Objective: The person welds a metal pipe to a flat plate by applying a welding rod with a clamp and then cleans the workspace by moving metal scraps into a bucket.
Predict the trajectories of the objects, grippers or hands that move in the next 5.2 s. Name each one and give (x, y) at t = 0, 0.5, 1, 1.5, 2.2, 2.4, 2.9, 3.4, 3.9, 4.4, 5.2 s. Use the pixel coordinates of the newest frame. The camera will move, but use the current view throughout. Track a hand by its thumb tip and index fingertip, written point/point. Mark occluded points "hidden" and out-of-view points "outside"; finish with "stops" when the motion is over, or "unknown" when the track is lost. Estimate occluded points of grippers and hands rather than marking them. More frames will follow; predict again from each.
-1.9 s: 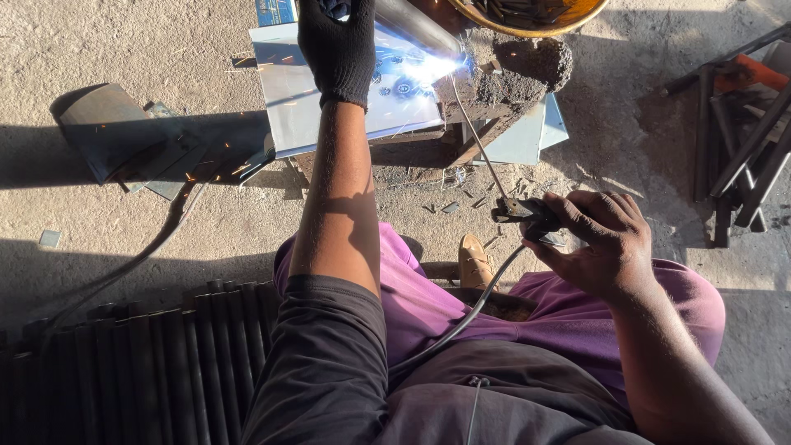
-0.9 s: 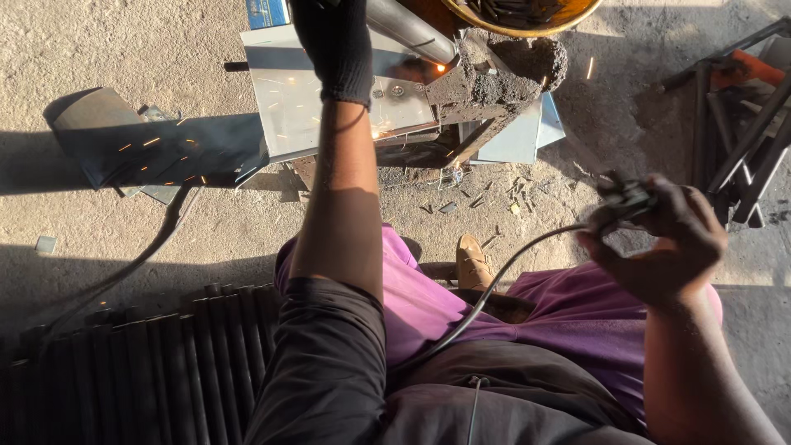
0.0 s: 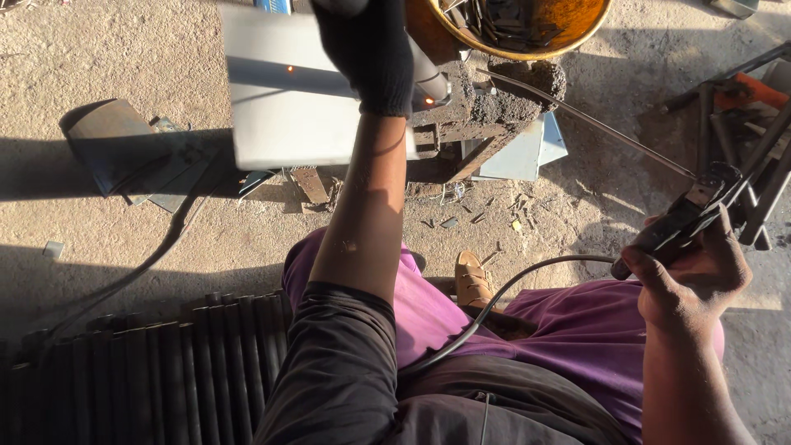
metal pipe with attached flat plate: (334, 77) (405, 15) (285, 53) (267, 59) (270, 61) (269, 58) (269, 59) (268, 59) (274, 60) (320, 71) (511, 237)
welding clamp with rod and cable: (686, 216) (665, 218) (573, 216) (567, 191) (552, 200) (546, 205) (534, 215) (530, 216) (611, 195) (676, 269) (634, 292)
left hand: outside (475, 54)/outside (374, 54)/(353, 44) (328, 39)/(301, 34) (331, 45)/(304, 40) (331, 44)/(303, 40) (331, 47)/(301, 42) (328, 44)/(301, 41) (335, 43)/(309, 38) (277, 19)/outside (495, 115)/(486, 92)
right hand: (629, 249)/(663, 225) (623, 244)/(649, 222) (534, 243)/(587, 189) (532, 226)/(553, 180) (516, 232)/(548, 180) (512, 234)/(548, 181) (504, 240)/(545, 190) (501, 242)/(537, 198) (582, 217)/(610, 194) (685, 268)/(671, 262) (623, 293)/(631, 291)

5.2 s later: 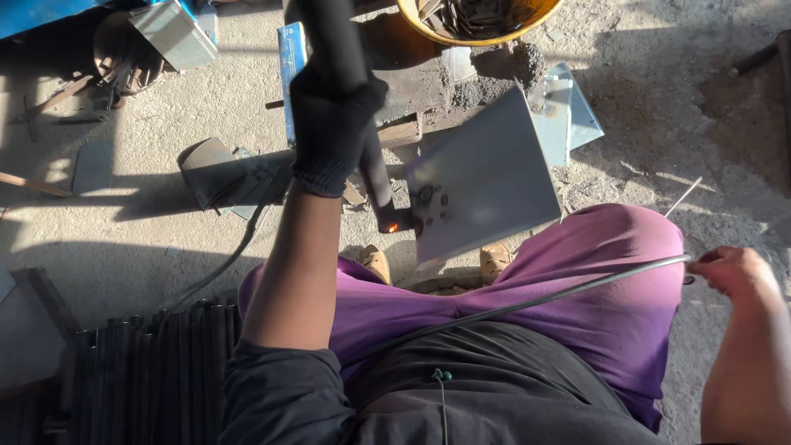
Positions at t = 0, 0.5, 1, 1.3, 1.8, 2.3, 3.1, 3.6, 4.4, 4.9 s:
metal pipe with attached flat plate: (426, 185) (429, 219) (426, 202) (427, 202) (426, 211) (431, 210) (429, 198) (425, 188) (428, 193) (435, 198)
welding clamp with rod and cable: (698, 262) hidden hidden hidden hidden hidden (598, 173) (613, 194) (562, 203) (565, 197)
left hand: (384, 87)/(370, 70) (435, 201)/(442, 199) (438, 233)/(441, 236) (434, 233)/(440, 233) (441, 260)/(426, 243) (460, 269)/(465, 261) (456, 232)/(434, 233) (461, 198)/(451, 209) (454, 221)/(428, 215) (459, 280)/(473, 259)
right hand: (682, 264)/(697, 261) (638, 164)/(645, 165) (487, 184)/(489, 170) (489, 179)/(490, 164) (653, 210)/(670, 229) (666, 220)/(653, 227) (664, 235)/(642, 230) (670, 254)/(650, 242) (663, 240)/(645, 233) (659, 240)/(641, 233)

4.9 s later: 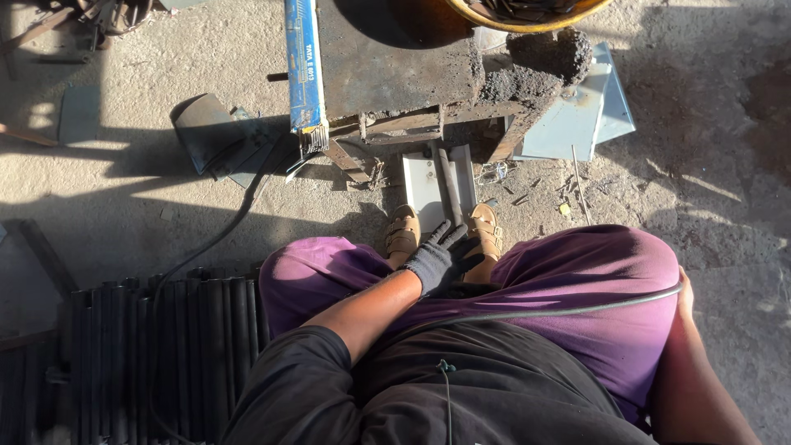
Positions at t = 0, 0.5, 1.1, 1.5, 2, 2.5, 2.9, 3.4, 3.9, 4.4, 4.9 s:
metal pipe with attached flat plate: (442, 188) (440, 187) (443, 190) (444, 188) (444, 188) (447, 186) (456, 192) (457, 202) (392, 106) (397, 102) (408, 99)
welding clamp with rod and cable: (581, 192) (589, 192) (594, 196) (614, 180) (736, 242) hidden hidden hidden hidden hidden hidden
left hand: (462, 276)/(478, 254) (458, 261)/(467, 245) (451, 260)/(476, 235) (396, 182)/(349, 155) (387, 186)/(350, 164) (450, 226)/(464, 209) (446, 179)/(447, 158) (368, 17)/outside (386, 50)/outside (383, 69)/outside (358, 166)/(351, 165)
right hand: (676, 246)/(658, 236) (680, 248)/(660, 239) (686, 249)/(666, 242) (696, 235)/(674, 231) (754, 228)/(741, 222) (708, 249)/(685, 248) (698, 254)/(680, 254) (694, 252)/(682, 253) (733, 258)/(724, 259) outside (564, 21)/(568, 13)

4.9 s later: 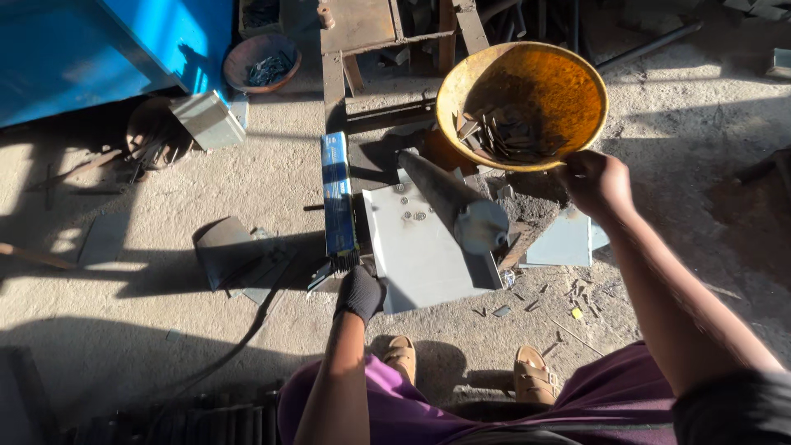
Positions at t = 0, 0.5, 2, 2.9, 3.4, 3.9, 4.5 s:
metal pipe with attached flat plate: (439, 222) (439, 222) (442, 259) (450, 208) stops
welding clamp with rod and cable: hidden hidden hidden hidden hidden outside (581, 243)
small flat metal piece: hidden hidden hidden (375, 233) (438, 230) (431, 224) hidden
left hand: (383, 280)/(375, 279) (380, 273)/(368, 274) (533, 167)/(540, 149) (389, 240)/(388, 234) (447, 243)/(446, 244) (443, 229)/(435, 229) (424, 186)/(424, 185)
right hand: (563, 170)/(564, 164) (528, 155)/(524, 150) (459, 258)/(467, 219) (597, 246)/(609, 241) outside outside (590, 225)/(572, 228)

